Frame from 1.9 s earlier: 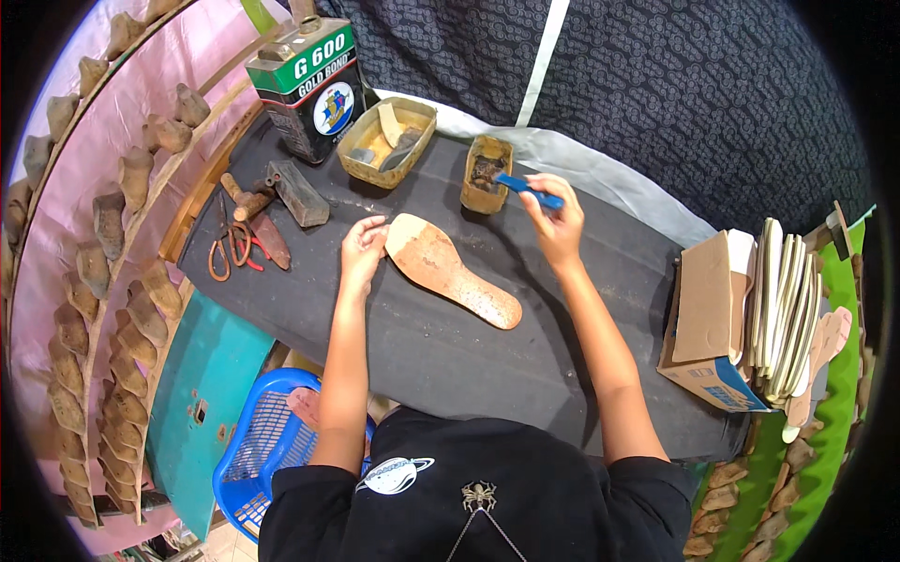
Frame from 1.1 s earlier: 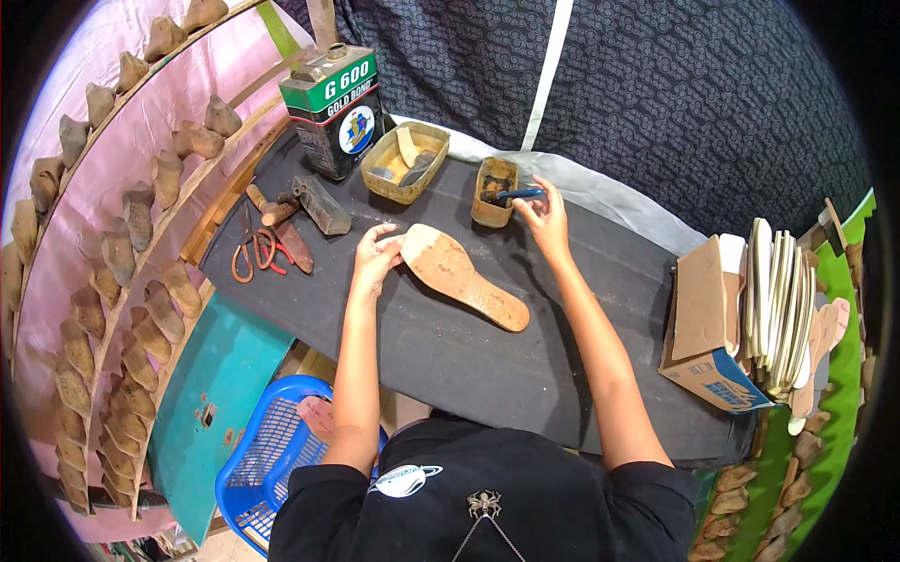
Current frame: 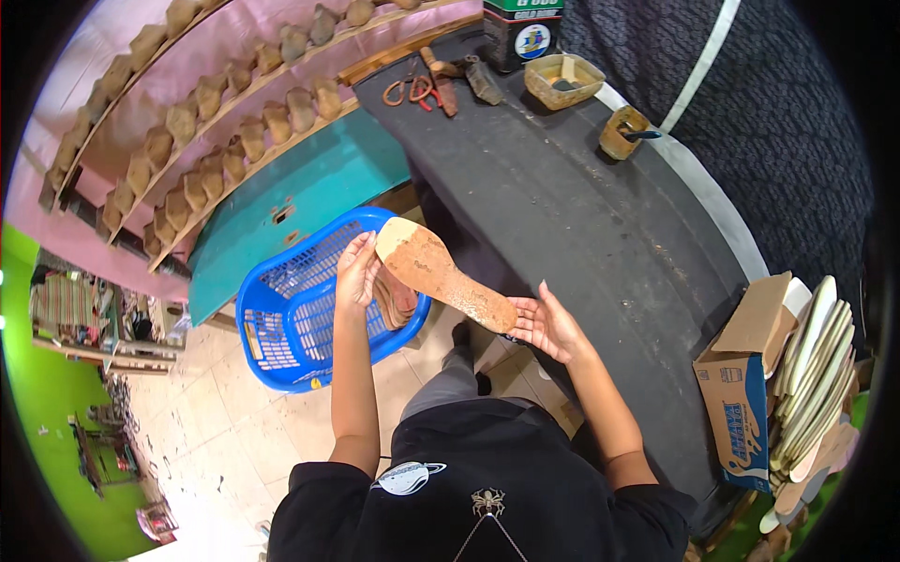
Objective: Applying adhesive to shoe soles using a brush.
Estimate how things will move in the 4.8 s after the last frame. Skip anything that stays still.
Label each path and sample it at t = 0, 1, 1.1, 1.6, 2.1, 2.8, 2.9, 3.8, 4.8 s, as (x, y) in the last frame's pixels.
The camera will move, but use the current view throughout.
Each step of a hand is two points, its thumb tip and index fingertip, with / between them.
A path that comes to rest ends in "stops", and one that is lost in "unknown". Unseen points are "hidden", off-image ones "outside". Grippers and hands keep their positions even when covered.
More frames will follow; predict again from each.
tan shoe insole: (442, 278) (390, 277) (391, 275) (399, 276) (400, 280) (391, 257) stops
left hand: (370, 238)/(371, 232) (353, 248)/(349, 246) (357, 247)/(353, 245) (375, 241)/(371, 239) (375, 239)/(375, 238) (593, 220)/(599, 203) (645, 262)/(654, 246) (776, 418)/(787, 409) (804, 418)/(809, 407)
right hand: (545, 281)/(507, 302) (448, 292)/(426, 304) (452, 296)/(433, 308) (452, 312)/(440, 319) (439, 308)/(428, 314) (642, 334)/(647, 313) (685, 375)/(698, 357) (784, 466)/(789, 464) (800, 458)/(799, 454)

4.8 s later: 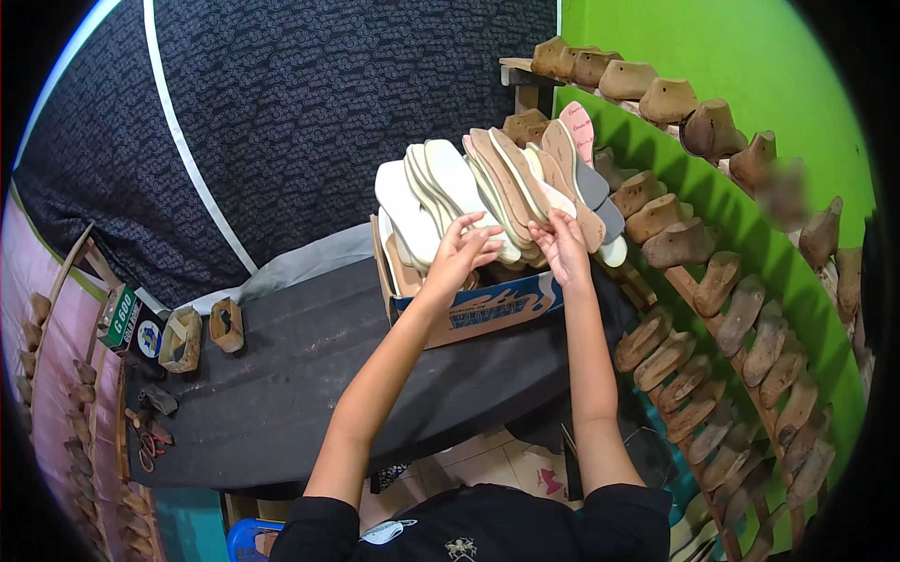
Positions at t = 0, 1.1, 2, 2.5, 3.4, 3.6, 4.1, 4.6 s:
blue-handled glue brush: (226, 320) (226, 320) (226, 320) (227, 322) (217, 319) (218, 318) (217, 316) (221, 372)
tan shoe insole: (522, 174) (359, 300) (265, 395) (277, 393) stops
left hand: (484, 230)/(484, 217) (259, 290)/(290, 271) (216, 394)/(225, 394) (231, 388)/(240, 382) (229, 388)/(239, 385) stops
right hand: (554, 213)/(553, 212) (450, 343)/(442, 317) (252, 326)/(258, 309) (234, 332)/(249, 298) (233, 316)/(234, 312) (237, 316)/(238, 311) (239, 313)/(240, 308) (246, 365)/(246, 361)

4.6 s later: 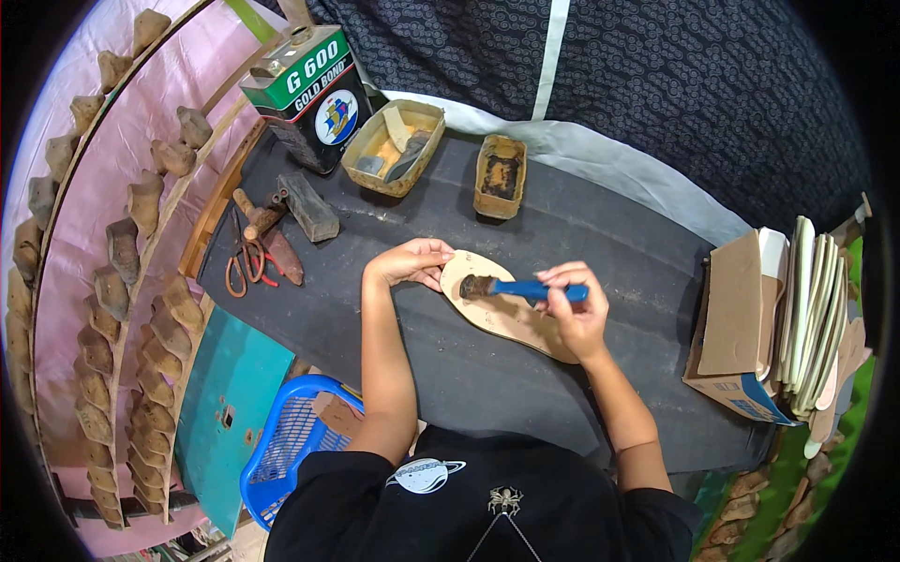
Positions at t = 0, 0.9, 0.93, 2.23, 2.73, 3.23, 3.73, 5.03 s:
blue-handled glue brush: (522, 289) (522, 331) (523, 332) (526, 340) (522, 325) (504, 304) (511, 305) (533, 182)
right hand: (551, 290)/(554, 282) (518, 343)/(530, 331) (519, 344)/(531, 331) (525, 340)/(536, 338) (523, 331)/(536, 326) (519, 321)/(527, 312) (523, 320)/(531, 307) (541, 184)/(547, 178)

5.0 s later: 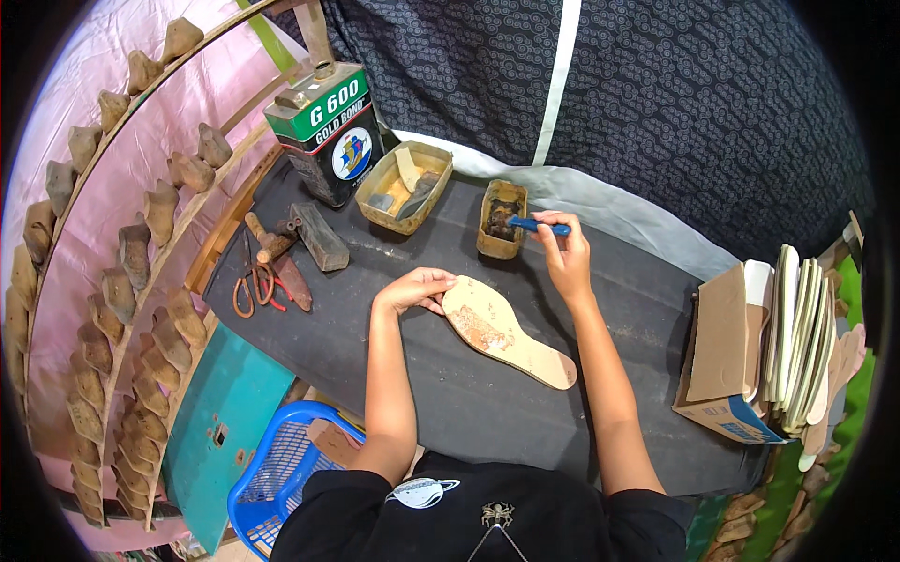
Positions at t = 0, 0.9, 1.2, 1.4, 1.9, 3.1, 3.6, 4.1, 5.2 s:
blue-handled glue brush: (532, 225) (514, 314) (508, 317) (535, 334) (511, 308) (548, 242) (532, 226) (545, 230) (528, 304)
right hand: (539, 226)/(544, 221) (534, 317)/(541, 306) (525, 322)/(535, 313) (544, 322)/(554, 320) (531, 312)/(539, 305) (582, 243)/(580, 240) (540, 227)/(545, 221) (561, 236)/(568, 230) (554, 304)/(558, 301)

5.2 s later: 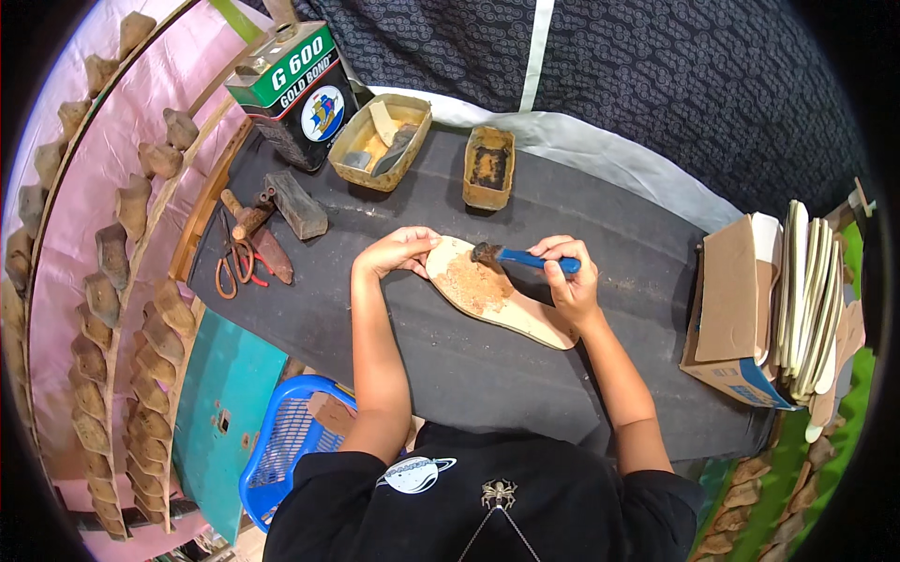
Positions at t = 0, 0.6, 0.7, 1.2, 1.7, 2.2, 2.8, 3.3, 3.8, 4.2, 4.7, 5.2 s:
blue-handled glue brush: (523, 259) (542, 291) (563, 302) (524, 305) (524, 315) (524, 324) (520, 324) (538, 319) (547, 313) (571, 316) (578, 315) (556, 196)
tan shoe insole: (496, 296) (496, 295) (495, 296) (492, 295) (490, 291) (488, 290) (488, 289) (488, 291) (488, 293) (493, 297) (494, 296) (479, 274)
left hand: (438, 240)/(443, 246) (437, 238)/(441, 246) (436, 238)/(440, 246) (437, 238)/(441, 246) (436, 237)/(440, 245) (435, 238)/(439, 245) (435, 238)/(439, 245) (436, 238)/(438, 245) (434, 237)/(438, 245) (435, 238)/(438, 246) (436, 238)/(439, 246) (421, 216)/(427, 216)
right hand: (551, 257)/(556, 254) (564, 292)/(572, 288) (577, 292)/(584, 292) (548, 306)/(553, 300) (540, 325)/(550, 316) (536, 331)/(547, 324) (533, 337)/(544, 329) (551, 319)/(566, 320) (557, 309)/(569, 310) (573, 299)/(583, 302) (581, 295)/(593, 300) (591, 204)/(590, 196)

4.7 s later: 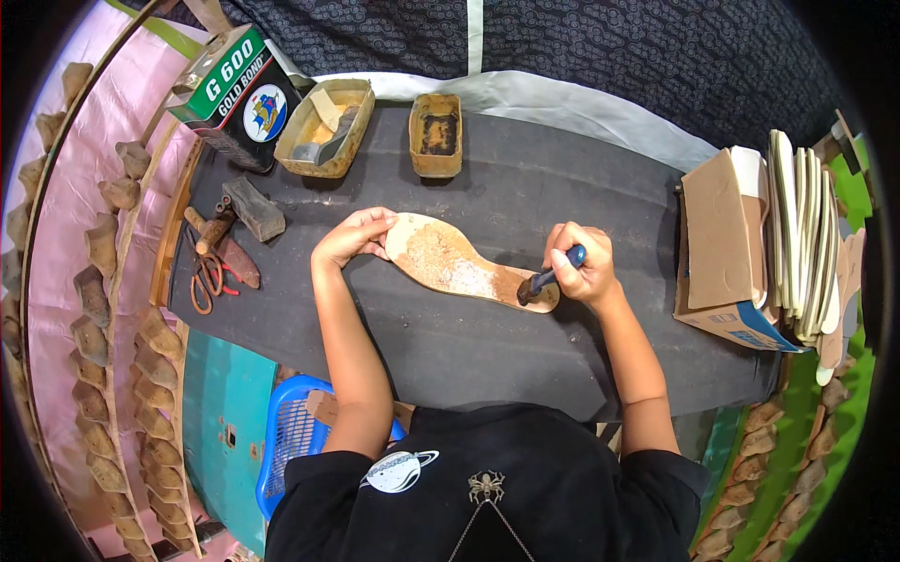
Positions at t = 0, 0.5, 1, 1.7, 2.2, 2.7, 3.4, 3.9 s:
blue-handled glue brush: (548, 275) (504, 152) (454, 141) (518, 175) (538, 241) (524, 246) (552, 272) (530, 270)
tan shoe insole: (464, 267) (446, 247) (437, 234) (437, 235) (441, 237) (445, 246) stops
left hand: (394, 217)/(400, 225) (377, 197)/(384, 196) (364, 189)/(368, 184) (366, 189)/(374, 188) (369, 191)/(376, 190) stops
right hand: (548, 254)/(563, 257) (544, 154)/(542, 147) (461, 140)/(468, 131) (562, 161)/(555, 160) (577, 229)/(574, 227) (557, 238)/(558, 236) (574, 256)/(575, 257) (554, 264)/(560, 261)

